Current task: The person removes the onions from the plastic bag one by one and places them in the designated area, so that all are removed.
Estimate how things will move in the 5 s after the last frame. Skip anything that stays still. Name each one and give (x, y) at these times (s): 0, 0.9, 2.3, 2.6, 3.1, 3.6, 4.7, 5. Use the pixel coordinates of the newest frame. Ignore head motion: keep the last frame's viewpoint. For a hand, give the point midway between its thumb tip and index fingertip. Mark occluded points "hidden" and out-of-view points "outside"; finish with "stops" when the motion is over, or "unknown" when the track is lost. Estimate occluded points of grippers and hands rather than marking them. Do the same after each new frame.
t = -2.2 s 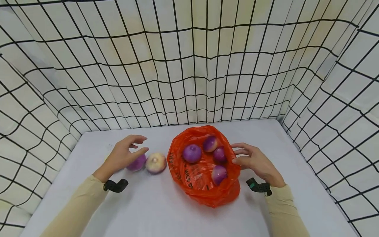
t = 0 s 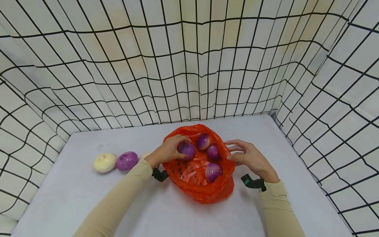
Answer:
light purple onion: (186, 151) (188, 151) (181, 147) (174, 147) (160, 146) (139, 146) (94, 149) (87, 152)
left hand: (184, 149) (185, 152) (175, 147) (169, 147) (154, 147) (133, 148) (89, 150) (81, 154)

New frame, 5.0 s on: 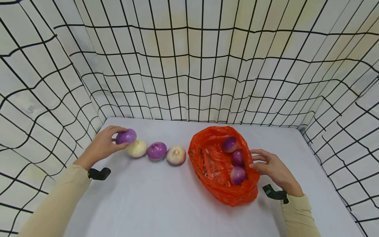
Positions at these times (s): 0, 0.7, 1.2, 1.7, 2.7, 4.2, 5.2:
light purple onion: (127, 137) (119, 140) (117, 146) (118, 146) stops
left hand: (122, 138) (115, 140) (114, 145) (115, 145) (120, 138) (180, 141) (226, 160)
right hand: (240, 158) (241, 158) (241, 159) (241, 159) (241, 159) (246, 155) (250, 152)

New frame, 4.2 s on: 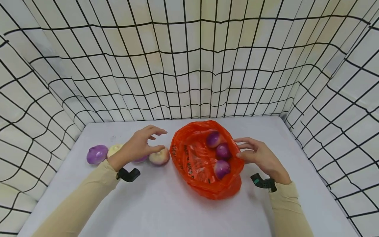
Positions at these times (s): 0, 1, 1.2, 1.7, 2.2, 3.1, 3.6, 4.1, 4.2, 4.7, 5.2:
dark purple onion: (222, 169) (222, 169) (222, 169) (222, 169) (224, 169) (219, 164) (212, 157) (201, 154) (199, 154) (187, 152) (178, 152)
left hand: (159, 141) (208, 155) (213, 159) (218, 166) (220, 167) (212, 162) (204, 155) (192, 153) (189, 152) (178, 151) (168, 151)

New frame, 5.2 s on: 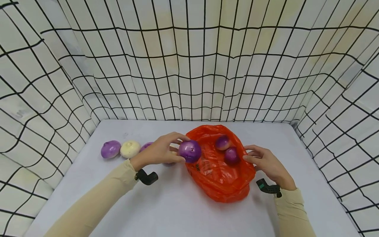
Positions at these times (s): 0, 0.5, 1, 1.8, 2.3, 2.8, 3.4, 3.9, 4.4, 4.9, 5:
dark purple onion: (190, 151) (178, 153) (168, 158) (162, 168) (163, 171) (164, 170) (167, 172) stops
left hand: (180, 150) (169, 153) (158, 158) (153, 168) (154, 170) (154, 169) (155, 157) (167, 148) (183, 141) (197, 138) (200, 138)

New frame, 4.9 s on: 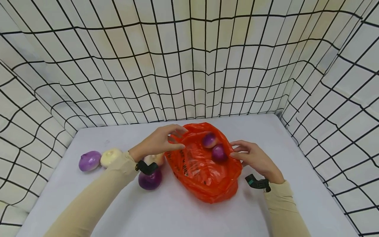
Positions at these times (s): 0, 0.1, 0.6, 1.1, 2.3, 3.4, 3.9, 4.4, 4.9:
purple and white onion: (210, 140) (210, 140) (210, 140) (210, 140) (212, 140) (205, 145) (202, 142) (197, 140) (187, 139)
left hand: (179, 140) (183, 139) (198, 143) (205, 141) (207, 139) (197, 143) (193, 141) (187, 139) (176, 140)

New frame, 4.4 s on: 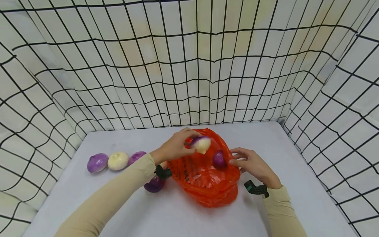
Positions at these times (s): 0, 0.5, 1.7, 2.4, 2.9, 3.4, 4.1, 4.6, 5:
purple and white onion: (201, 144) (191, 144) (156, 151) (140, 159) (134, 168) (132, 175) (130, 178) (130, 180) (129, 183)
left hand: (192, 143) (181, 143) (147, 151) (131, 159) (124, 168) (122, 175) stops

